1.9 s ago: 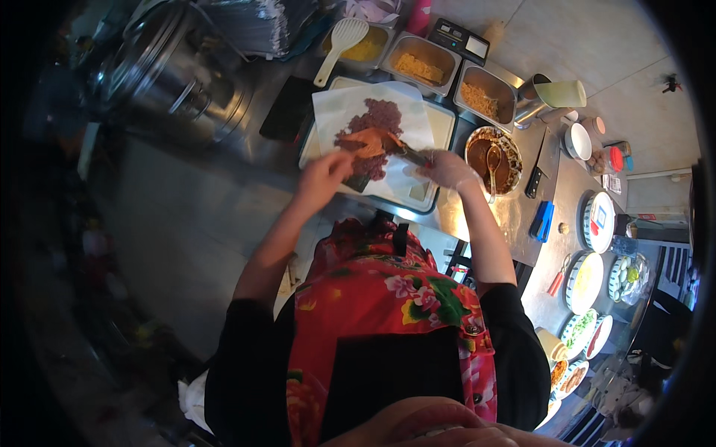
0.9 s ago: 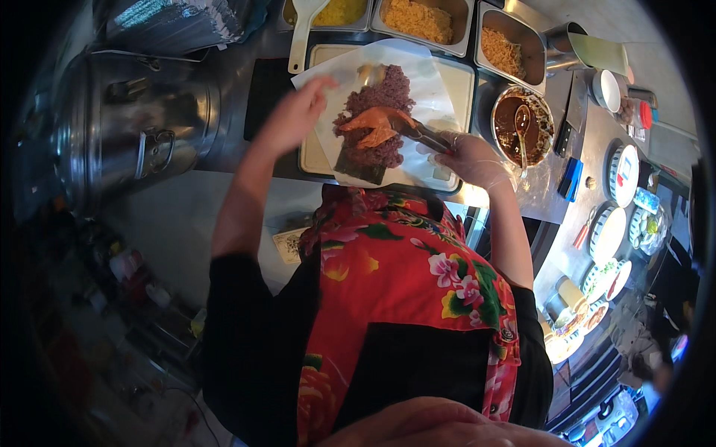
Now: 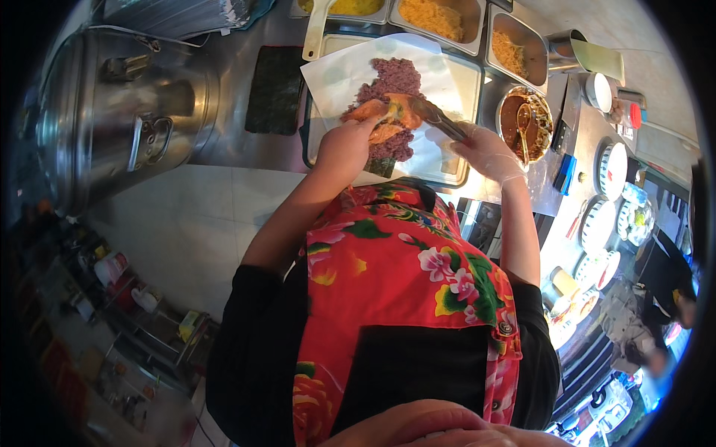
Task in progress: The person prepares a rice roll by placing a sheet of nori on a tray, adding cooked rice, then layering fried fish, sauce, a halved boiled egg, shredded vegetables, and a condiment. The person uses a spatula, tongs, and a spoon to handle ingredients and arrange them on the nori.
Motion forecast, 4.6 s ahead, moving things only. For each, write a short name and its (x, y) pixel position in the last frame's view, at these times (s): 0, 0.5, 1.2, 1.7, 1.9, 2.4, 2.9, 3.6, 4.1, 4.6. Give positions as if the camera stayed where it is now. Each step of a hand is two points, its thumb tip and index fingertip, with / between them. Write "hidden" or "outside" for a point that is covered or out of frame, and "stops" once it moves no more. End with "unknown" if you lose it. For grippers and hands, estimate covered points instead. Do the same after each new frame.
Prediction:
metal tongs with red handle: (441, 121) (443, 104) (440, 110) (437, 103) (443, 99) (430, 102) (435, 104) (431, 130) (436, 118) (498, 158)
small metal spoon: (389, 113) (384, 112) (389, 104) (392, 99) (393, 99) (364, 122) (380, 111) (377, 142) (384, 114) (430, 0)
orange fried fish slices: (383, 115) (386, 109) (382, 111) (387, 110) (388, 111) (392, 108) (389, 106) (399, 101) (397, 96) (388, 91)
left hand: (359, 134)/(371, 119) (355, 140)/(368, 123) (368, 126)/(375, 113) (373, 120)/(384, 108) (369, 121)/(380, 106) (347, 146)/(351, 135) (360, 135)/(366, 124) (349, 163)/(356, 149) (365, 137)/(370, 124) (414, 14)/(417, 10)
right hand: (455, 146)/(455, 132) (448, 126)/(448, 108) (455, 130)/(447, 110) (457, 125)/(451, 107) (461, 119)/(454, 98) (449, 121)/(440, 100) (460, 123)/(458, 105) (449, 144)/(441, 116) (456, 139)/(453, 114) (512, 178)/(492, 157)

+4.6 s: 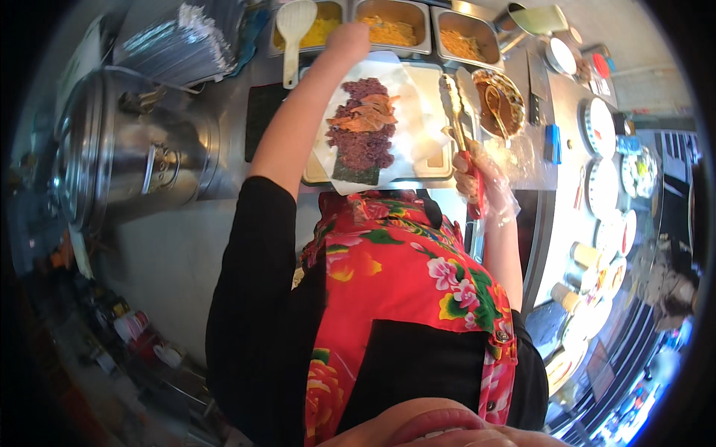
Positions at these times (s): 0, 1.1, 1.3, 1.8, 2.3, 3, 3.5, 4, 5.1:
metal tongs with red handle: (462, 140) hidden hidden (578, 336) stops
small metal spoon: (374, 23) hidden hidden (355, 29) (355, 29) hidden hidden hidden hidden
long sauce spoon: (496, 107) (496, 107) (496, 107) (479, 99) (482, 107) (441, 132) (351, 146) (366, 82) (484, 105)
left hand: (361, 39)/(364, 34) (480, 224)/(488, 220) (480, 233)/(486, 227) (394, 218)/(398, 204) (368, 183)/(375, 171) (376, 187)/(385, 176) (349, 199)/(354, 187) (348, 199)/(355, 186) (437, 176)/(447, 168)
right hand: (480, 153)/(458, 141) (579, 318)/(590, 319) (605, 290)/(613, 285) (477, 122)/(485, 107) (495, 123)/(492, 116) (475, 159)/(468, 146) (389, 159)/(379, 147) (387, 95)/(380, 82) (540, 175)/(549, 161)

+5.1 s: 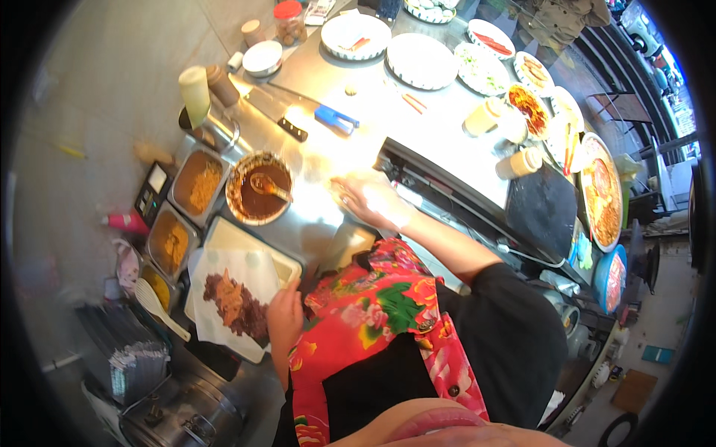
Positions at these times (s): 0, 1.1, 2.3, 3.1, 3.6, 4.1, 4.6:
pale boiled egg: hidden (412, 15) (432, 161) (245, 321) (250, 320) (249, 322) (243, 315)
left hand: (299, 292)/(298, 277) (417, 18)/(411, 12) (437, 171)/(420, 149) (252, 326)/(238, 315) (255, 325)/(243, 312) (257, 325)/(245, 314) (232, 322)/(241, 312)
right hand: (345, 192)/(336, 175) (547, 138)/(547, 134) (443, 181)/(435, 154) (252, 327)/(240, 312) (257, 328)/(244, 318) (254, 328)/(243, 319) (251, 312)/(243, 304)

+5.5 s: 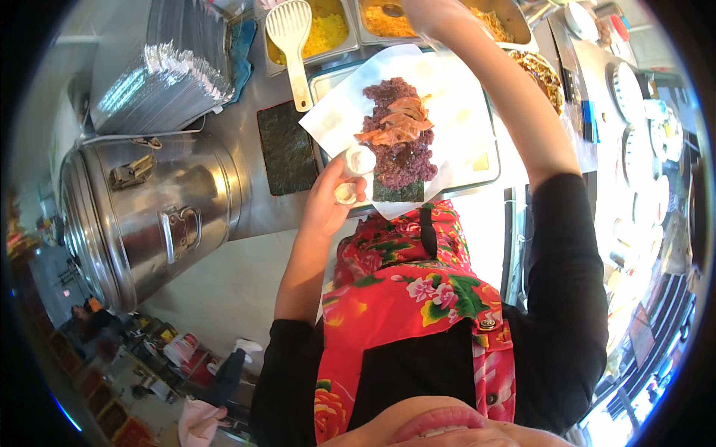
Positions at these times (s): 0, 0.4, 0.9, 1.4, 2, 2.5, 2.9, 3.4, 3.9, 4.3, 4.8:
small metal spoon: (393, 11) (432, 39) (412, 149) (393, 153) (396, 147) (419, 152) (412, 156) (421, 134) (401, 120) (409, 134) (393, 129)
pale boiled egg: (359, 160) (375, 131) (378, 137) (376, 139) (372, 135) (377, 118) (383, 108) (383, 108) (382, 114) (378, 118) (378, 121)
small eggshell half: (346, 193) (355, 158) (356, 155) (357, 162) (349, 153) (358, 143) (363, 140) (356, 131) (362, 137) (357, 142) (360, 147)
left hand: (335, 157)/(361, 156) (350, 130)/(368, 126) (374, 133)/(383, 120) (374, 141)/(381, 126) (369, 130)/(377, 122) (375, 123)/(379, 104) (383, 119)/(391, 93) (377, 111)/(384, 90) (381, 123)/(389, 104) (374, 124)/(381, 104) (377, 132)/(384, 111)
right hand: (423, 24)/(424, 27) (453, 56)/(444, 39) (427, 170)/(415, 156) (410, 170)/(411, 168) (425, 163)/(426, 162) (430, 162)/(423, 169) (423, 168)/(417, 176) (433, 146)/(420, 157) (414, 128)/(410, 131) (420, 139)/(415, 142) (407, 142)/(402, 140)

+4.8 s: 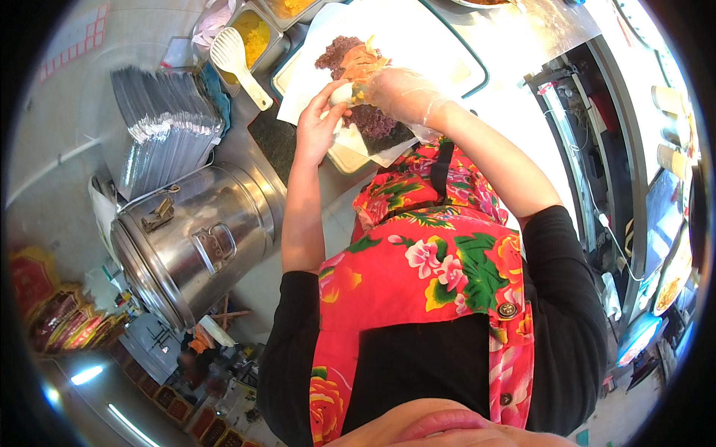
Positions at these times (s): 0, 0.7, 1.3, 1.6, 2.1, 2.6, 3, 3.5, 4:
small metal spoon: (360, 94) (352, 96) (351, 92) (350, 90) (356, 93) (361, 87) (345, 90) (345, 90) (355, 86)
small eggshell half: (337, 125) (328, 129) (328, 130) (326, 125) (322, 123) (318, 121) (316, 120) (323, 123) (323, 125)
left hand: (345, 104)/(344, 81) (334, 105)/(333, 83) (336, 105)/(335, 81) (338, 104)/(338, 80) (340, 106)/(345, 82) (331, 100)/(334, 77) (322, 95)/(330, 77) (328, 95)/(338, 80) (323, 99)/(327, 85)
right hand: (380, 100)/(377, 99) (365, 97)/(370, 102) (362, 96)/(366, 104) (358, 96)/(363, 94) (370, 97)/(374, 99) (381, 92)/(380, 92) (381, 94)/(380, 90) (375, 104)/(374, 101) (384, 93)/(390, 95)

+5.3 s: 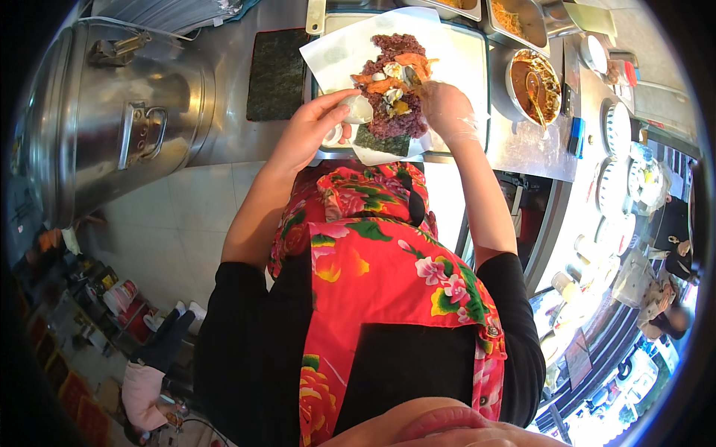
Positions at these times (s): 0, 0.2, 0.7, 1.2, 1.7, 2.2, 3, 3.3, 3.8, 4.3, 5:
small metal spoon: (413, 77) (416, 75) (403, 99) (398, 107) (395, 106) outside hidden hidden hidden hidden hidden
pale boiled egg: (357, 108) (356, 108) (350, 114) (352, 119) (356, 116) (350, 101) (438, 285) (413, 324) hidden hidden hidden
small eggshell half: (333, 134) (330, 134) (326, 139) (327, 144) (329, 139) (333, 127) (435, 279) (410, 320) hidden hidden hidden
plate of pale yellow shredded vegetables: hidden hidden hidden hidden hidden hidden hidden hidden (581, 309) (567, 290) (565, 289)
left hand: (348, 109)/(361, 95) (346, 109)/(359, 96) (341, 115)/(355, 100) (342, 117)/(357, 105) (346, 113)/(362, 101) (334, 86)/(367, 79) (447, 278)/(447, 283) (422, 329)/(425, 315) (470, 197)/(469, 194) (438, 139)/(434, 141) (421, 198)/(417, 191)
right hand: (428, 94)/(430, 96) (431, 93)/(432, 95) (418, 116)/(419, 117) (411, 131)/(411, 129) (405, 122)/(411, 124) (446, 4)/outside (427, 300)/(428, 294) (379, 318)/(379, 314) (525, 317)/(525, 314) (561, 308)/(560, 309) (561, 312)/(563, 308)

